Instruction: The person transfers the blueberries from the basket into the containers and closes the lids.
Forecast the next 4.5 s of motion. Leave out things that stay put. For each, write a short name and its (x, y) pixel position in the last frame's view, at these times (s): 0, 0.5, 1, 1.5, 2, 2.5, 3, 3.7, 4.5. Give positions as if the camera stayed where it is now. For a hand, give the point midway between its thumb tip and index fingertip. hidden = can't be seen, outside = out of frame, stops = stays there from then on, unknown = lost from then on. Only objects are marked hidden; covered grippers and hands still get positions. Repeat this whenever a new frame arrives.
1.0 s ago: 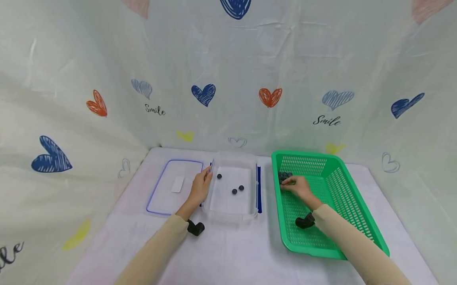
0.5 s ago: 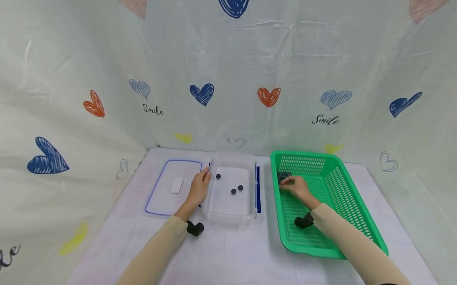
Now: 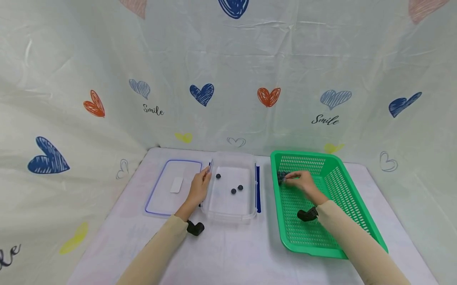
blueberry: (283, 180) (288, 174) (292, 169) (294, 167) (290, 164) (279, 163) (265, 165) (253, 172) (232, 198)
right hand: (284, 181) (287, 173) (292, 169) (294, 168) (290, 165) (278, 164) (265, 166) (252, 174) (251, 176)

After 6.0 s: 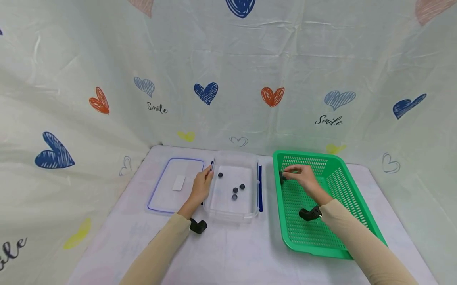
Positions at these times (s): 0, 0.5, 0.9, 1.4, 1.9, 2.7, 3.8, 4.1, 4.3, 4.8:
blueberry: hidden hidden (282, 183) (282, 183) (281, 183) (282, 180) (289, 170) (288, 168) (285, 168) (275, 167)
right hand: (283, 173) (283, 180) (282, 183) (281, 183) (280, 183) (283, 179) (291, 169) (289, 168) (287, 168) (276, 167)

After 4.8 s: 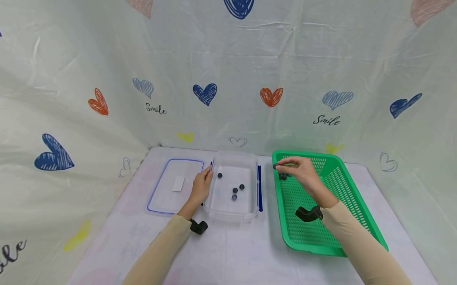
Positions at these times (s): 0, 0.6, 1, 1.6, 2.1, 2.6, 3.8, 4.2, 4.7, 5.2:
blueberry: (275, 166) (261, 168) (255, 171) (248, 173) (247, 215) stops
right hand: (276, 167) (262, 169) (256, 171) (251, 174) (256, 170) (273, 165) (287, 174) (286, 178) stops

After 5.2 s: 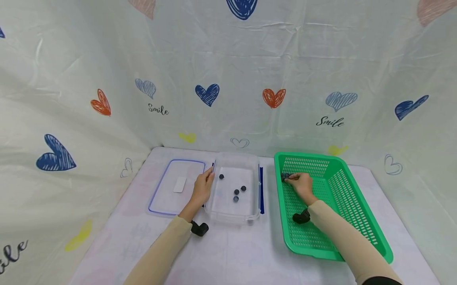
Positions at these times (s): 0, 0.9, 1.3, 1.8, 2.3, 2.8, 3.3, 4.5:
blueberry: (286, 180) (291, 179) (292, 177) (296, 174) (295, 171) (294, 167) (282, 168) (252, 185)
right hand: (286, 180) (292, 177) (293, 175) (296, 173) (296, 169) (295, 165) (282, 167) (251, 187)

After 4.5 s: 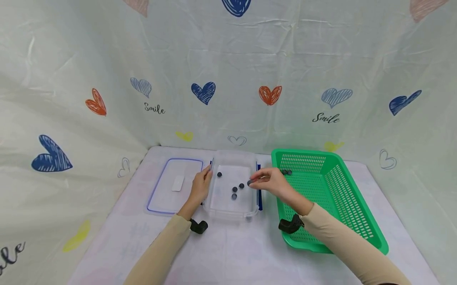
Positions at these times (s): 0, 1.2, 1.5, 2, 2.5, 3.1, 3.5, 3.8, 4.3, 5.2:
blueberry: (249, 183) (235, 207) stops
right hand: (248, 184) (279, 165) (284, 164) (290, 166) (294, 169) (291, 172) (289, 173) (288, 172) (290, 172) (294, 167)

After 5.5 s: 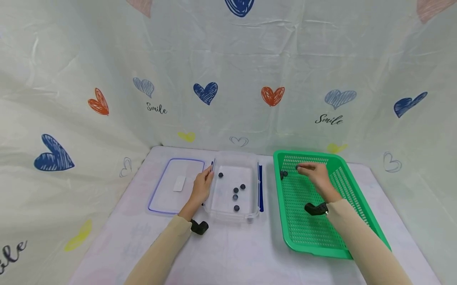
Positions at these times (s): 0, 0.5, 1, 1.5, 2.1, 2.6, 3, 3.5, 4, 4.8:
blueberry: (297, 168) (299, 167) (294, 167) (280, 167) (267, 169) (260, 170) (255, 174) (243, 203) stops
right hand: (298, 167) (300, 167) (293, 166) (280, 167) (267, 170) (260, 172) (255, 174) (253, 177) (267, 168) (286, 165)

